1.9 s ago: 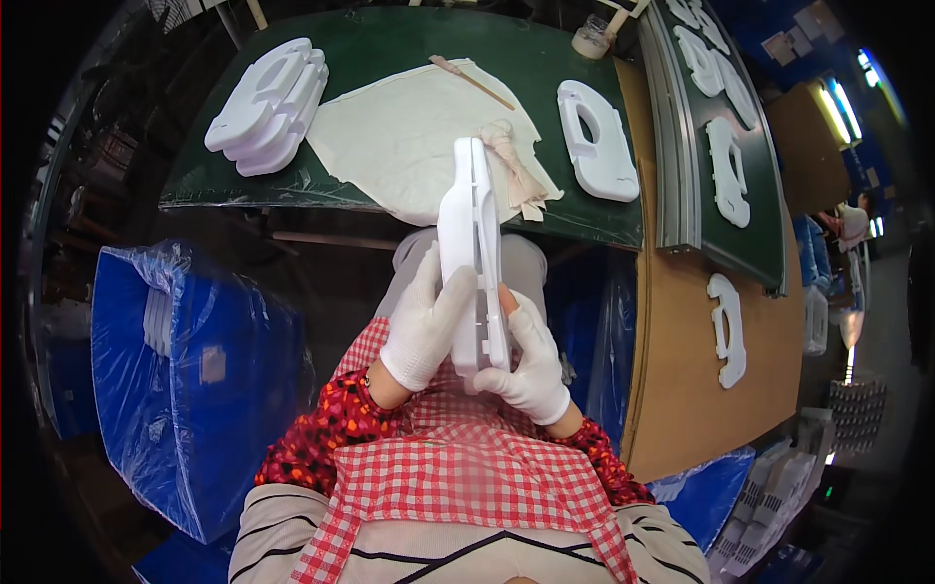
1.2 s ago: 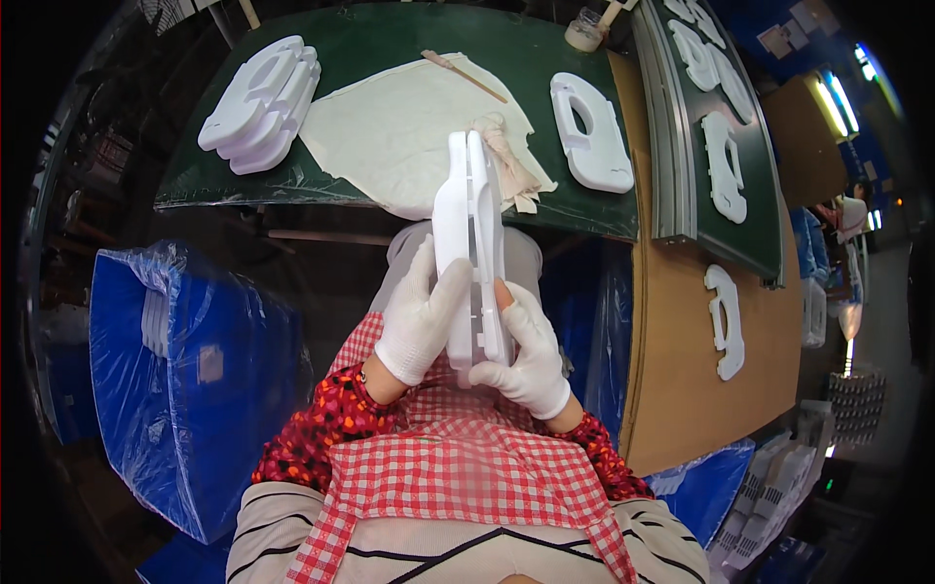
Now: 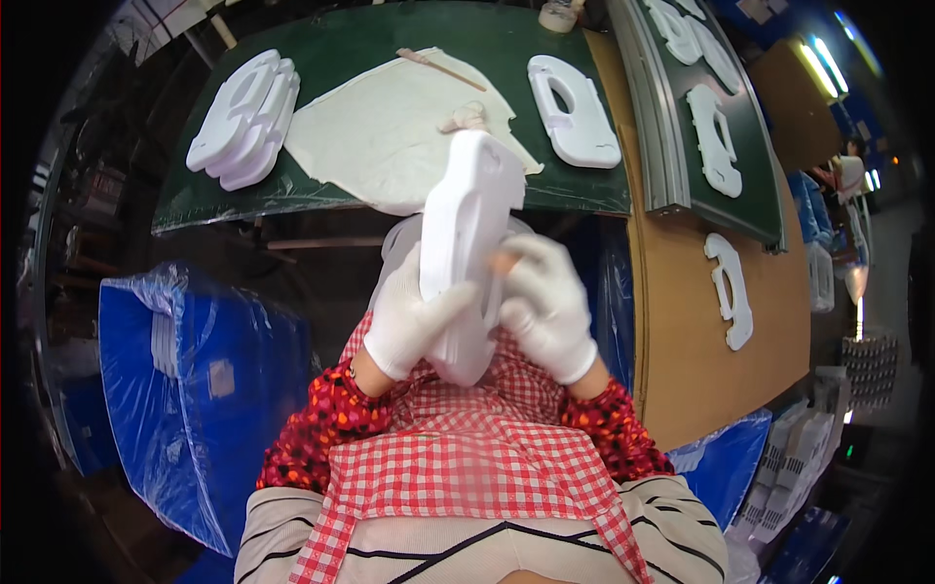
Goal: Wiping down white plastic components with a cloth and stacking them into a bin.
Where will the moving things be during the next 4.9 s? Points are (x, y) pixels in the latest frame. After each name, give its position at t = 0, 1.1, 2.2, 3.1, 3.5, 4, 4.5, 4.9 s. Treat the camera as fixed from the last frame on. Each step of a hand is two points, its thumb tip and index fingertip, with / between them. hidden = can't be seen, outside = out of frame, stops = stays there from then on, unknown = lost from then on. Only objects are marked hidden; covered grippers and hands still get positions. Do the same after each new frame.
white plastic two-piece case with handle: (467, 251) (380, 147) (381, 154) (372, 149) (387, 179) (370, 224) (376, 255) (399, 310)
cloth-wrapped mallet: (467, 120) (479, 131) (448, 124) (492, 192) (512, 194) (530, 170) (468, 123) (448, 136)
left hand: (474, 289)/(459, 248) (370, 124)/(357, 132) (384, 122)/(363, 127) (363, 120)/(363, 126) (372, 143)/(407, 151) (345, 189)/(382, 190) (354, 230)/(361, 196) (400, 303)/(399, 236)
right hand: (500, 311)/(513, 253) (468, 129)/(483, 125) (453, 118)/(444, 134) (501, 194)/(474, 203) (529, 206)/(495, 224) (514, 185)/(480, 206) (475, 126)/(470, 143) (429, 225)/(429, 201)

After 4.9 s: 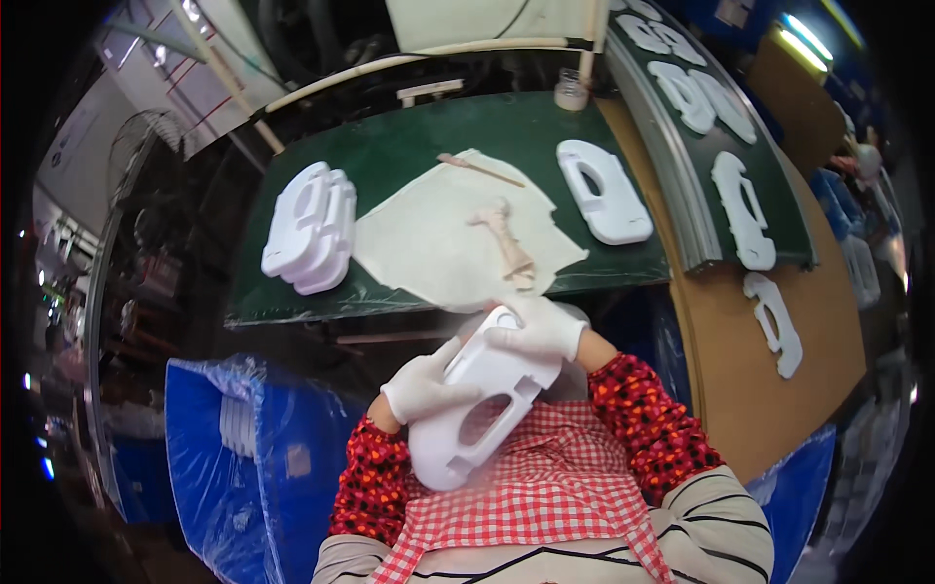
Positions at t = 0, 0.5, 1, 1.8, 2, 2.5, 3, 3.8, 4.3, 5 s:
white plastic two-piece case with handle: (479, 397) (519, 303) (599, 185) (607, 184) stops
white plastic half shell: (776, 324) (776, 324) (776, 324) (783, 333) (773, 351) (753, 324) (657, 289) (499, 345) (531, 325) (753, 350)
white plastic half shell: (742, 210) (742, 210) (742, 210) (742, 210) (742, 210) (756, 223) (673, 158) (448, 338) (466, 358) (587, 302)
left hand: (479, 391)/(472, 332) (406, 290)/(405, 286) (532, 355)/(529, 355) (530, 351)/(528, 351) (534, 354)/(532, 352) (538, 358)/(536, 355) (519, 304)/(547, 298) (456, 349)/(481, 337) (458, 357)/(485, 345) (553, 309)/(568, 304)
right hand: (498, 321)/(494, 299) (598, 253)/(592, 262) (648, 201)/(643, 201) (768, 307)/(778, 307) (754, 325)/(765, 327) (761, 261)/(769, 261) (651, 324)/(666, 319) (534, 372)/(529, 364) (557, 358)/(565, 344) (775, 370)/(774, 393)

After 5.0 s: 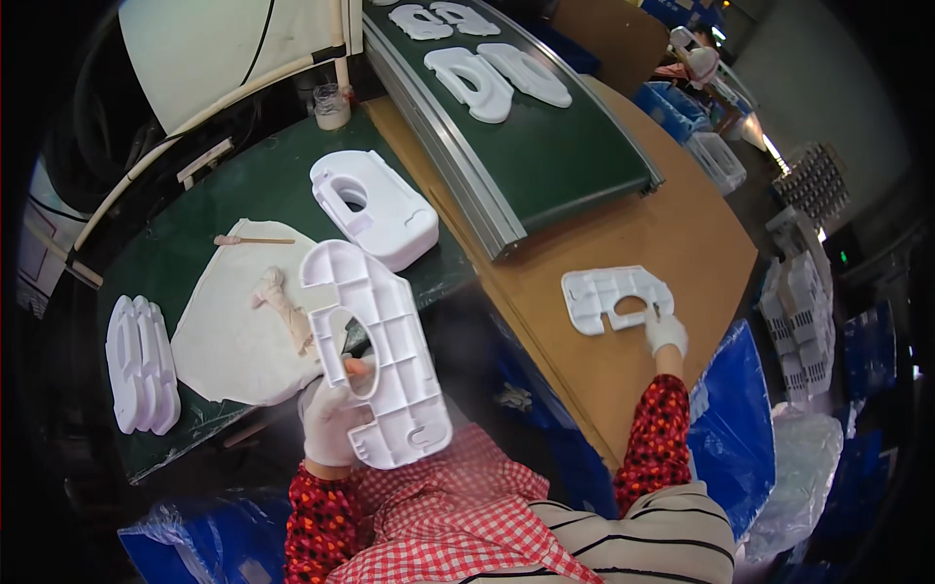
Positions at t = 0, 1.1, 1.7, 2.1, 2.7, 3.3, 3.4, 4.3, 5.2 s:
white plastic half shell: (380, 355) (300, 370) (279, 309) (323, 395) (305, 409) (309, 413) (307, 419) (342, 425) (391, 448)
white plastic half shell: (526, 73) (569, 123) (361, 466) (248, 457) (271, 445) (273, 449) (273, 454) (307, 448) (366, 457)
left hand: (338, 386)/(360, 367) (237, 392)/(284, 398) (363, 501)/(329, 454) (339, 520)/(247, 470) (253, 466)/(266, 406) (243, 460)/(267, 409) (243, 464)/(266, 409) (353, 488)/(318, 437) (348, 436)/(357, 418)
right hand: (649, 306)/(658, 325) (559, 130)/(586, 117) (383, 463)/(364, 405) (363, 468)/(346, 401) (378, 509)/(342, 453) (377, 509)/(331, 463) (375, 514)/(330, 467) (373, 438)/(368, 381) (357, 345)/(323, 348)

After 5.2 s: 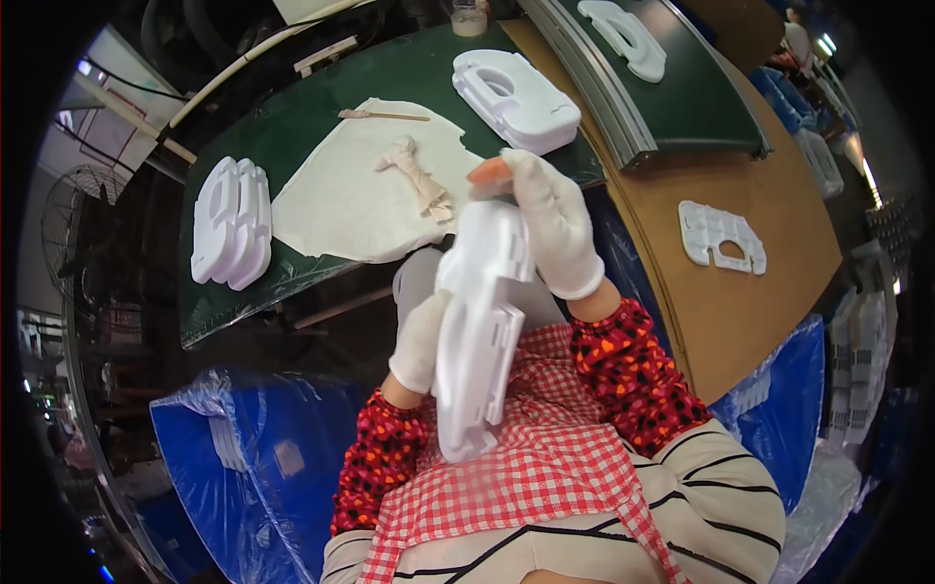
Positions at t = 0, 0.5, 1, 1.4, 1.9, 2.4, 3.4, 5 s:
cloth-wrapped mallet: (416, 177) (416, 177) (416, 177) (416, 177) (416, 177) (416, 177) (377, 141) (453, 243)
white plastic half shell: (488, 328) (481, 355) (467, 365) (433, 303) (424, 288) (407, 256) (349, 206) (387, 244)
white plastic half shell: (465, 328) (460, 355) (448, 366) (416, 305) (407, 289) (388, 254) (344, 213) (368, 249)
left hand: (453, 302)/(464, 288) (472, 326)/(479, 309) (456, 322)/(471, 302) (399, 264)/(428, 254) (390, 264)/(414, 250) (379, 252)/(409, 234) (320, 181)/(314, 206) (371, 217)/(373, 213)
right hand: (537, 156)/(484, 170) (455, 223)/(468, 231) (446, 250)/(462, 244) (484, 273)/(473, 259) (405, 448)/(427, 417) (369, 408)/(400, 382) (395, 149)/(397, 155) (477, 258)/(477, 260)

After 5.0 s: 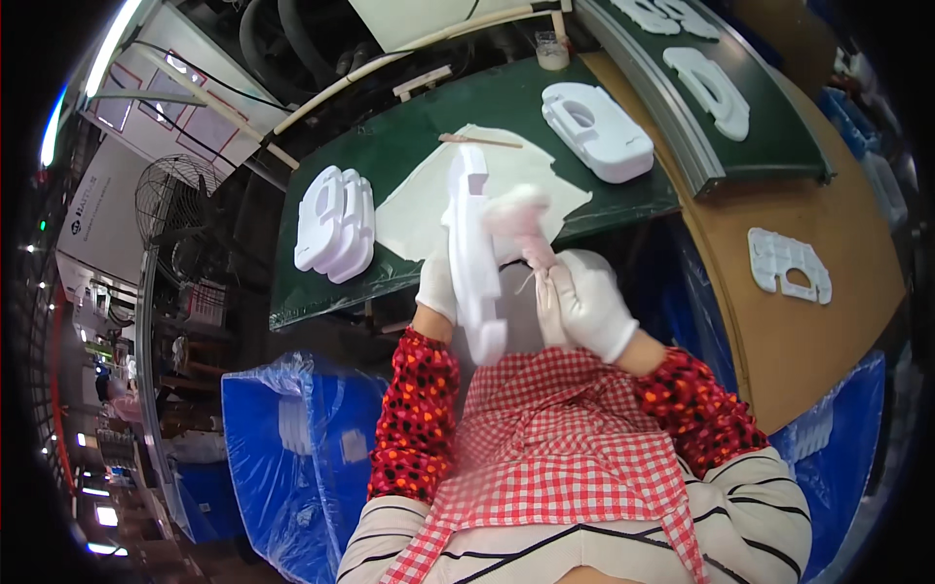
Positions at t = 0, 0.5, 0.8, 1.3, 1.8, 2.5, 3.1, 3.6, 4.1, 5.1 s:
cloth-wrapped mallet: (538, 255) (551, 233) (542, 245) (517, 165) (507, 184) stops
white plastic half shell: (789, 264) (789, 264) (789, 264) (789, 264) (789, 264) (789, 264) (789, 264) (789, 264) (789, 264) (724, 213)
white plastic half shell: (479, 255) (491, 271) (487, 277) (492, 278) (494, 278) (389, 215) (311, 224) (308, 214) stops
white plastic half shell: (462, 258) (470, 273) (469, 280) (477, 294) (494, 293) (392, 225) (321, 229) (318, 221) stops
white plastic half shell: (709, 92) (709, 92) (709, 92) (709, 92) (709, 92) (709, 92) (709, 92) (725, 105) (582, 174) (495, 258)
left hand: (466, 231)/(467, 229) (447, 242)/(475, 235) (446, 248)/(475, 241) (439, 268)/(457, 265) (476, 306)/(476, 298) (362, 270)/(358, 253) (268, 239)/(277, 251) (364, 190)/(357, 175) (550, 170)/(584, 171) (484, 265)/(519, 254)
right hand: (557, 267)/(558, 271) (574, 254)/(561, 253) (562, 259)/(553, 267) (530, 176)/(534, 189) (536, 268)/(510, 241) (525, 274)/(515, 241) (747, 214)/(747, 210) (737, 150)/(756, 153) (626, 277)/(624, 252) (758, 223)/(752, 196)

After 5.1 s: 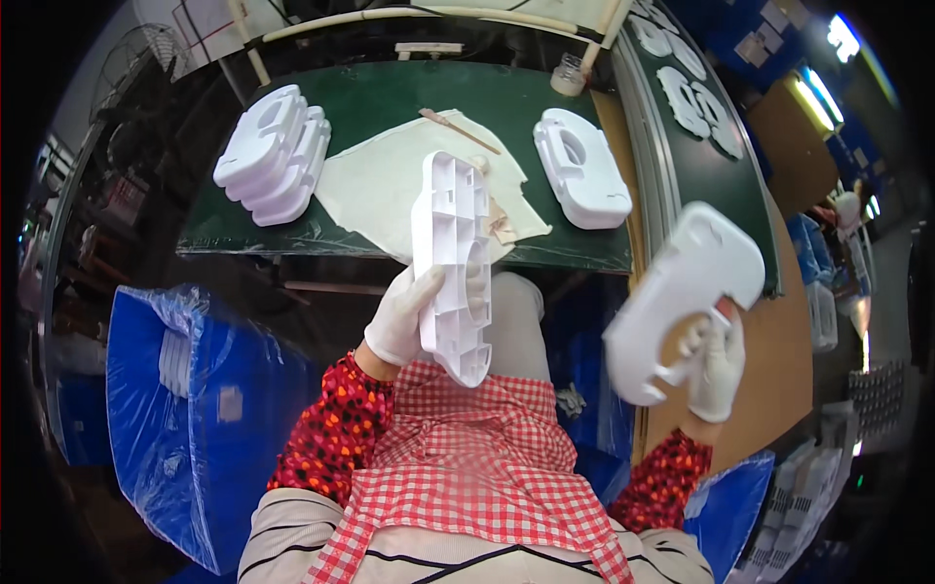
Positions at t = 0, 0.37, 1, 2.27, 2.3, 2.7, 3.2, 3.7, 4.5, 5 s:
cloth-wrapped mallet: (495, 212) (495, 212) (495, 212) (495, 212) (495, 212) (495, 212) (495, 212) (495, 212) (448, 167) (443, 191)
white plastic half shell: (679, 299) (498, 298) (484, 298) (501, 299) (501, 299) (491, 290) (514, 338) (457, 288) (395, 214) (396, 212)
white plastic half shell: (453, 267) (440, 304) (435, 293) (453, 295) (453, 295) (451, 291) (473, 322) (449, 281) (392, 211) (394, 208)
left hand: (434, 266)/(470, 266) (466, 313)/(479, 282) (463, 299)/(470, 280) (478, 308)/(470, 279) (476, 307)/(470, 280) (473, 304)/(474, 282) (495, 387)/(499, 332) (440, 280)/(409, 263) (381, 186)/(368, 200) (387, 184)/(370, 192)
right hand: (711, 322)/(713, 295) (516, 283)/(513, 260) (488, 345)/(500, 299) (504, 361)/(510, 293) (504, 361)/(509, 294) (488, 361)/(492, 315) (540, 287)/(553, 254) (479, 172)/(484, 183) (448, 161)/(450, 167) (457, 204)/(458, 202)

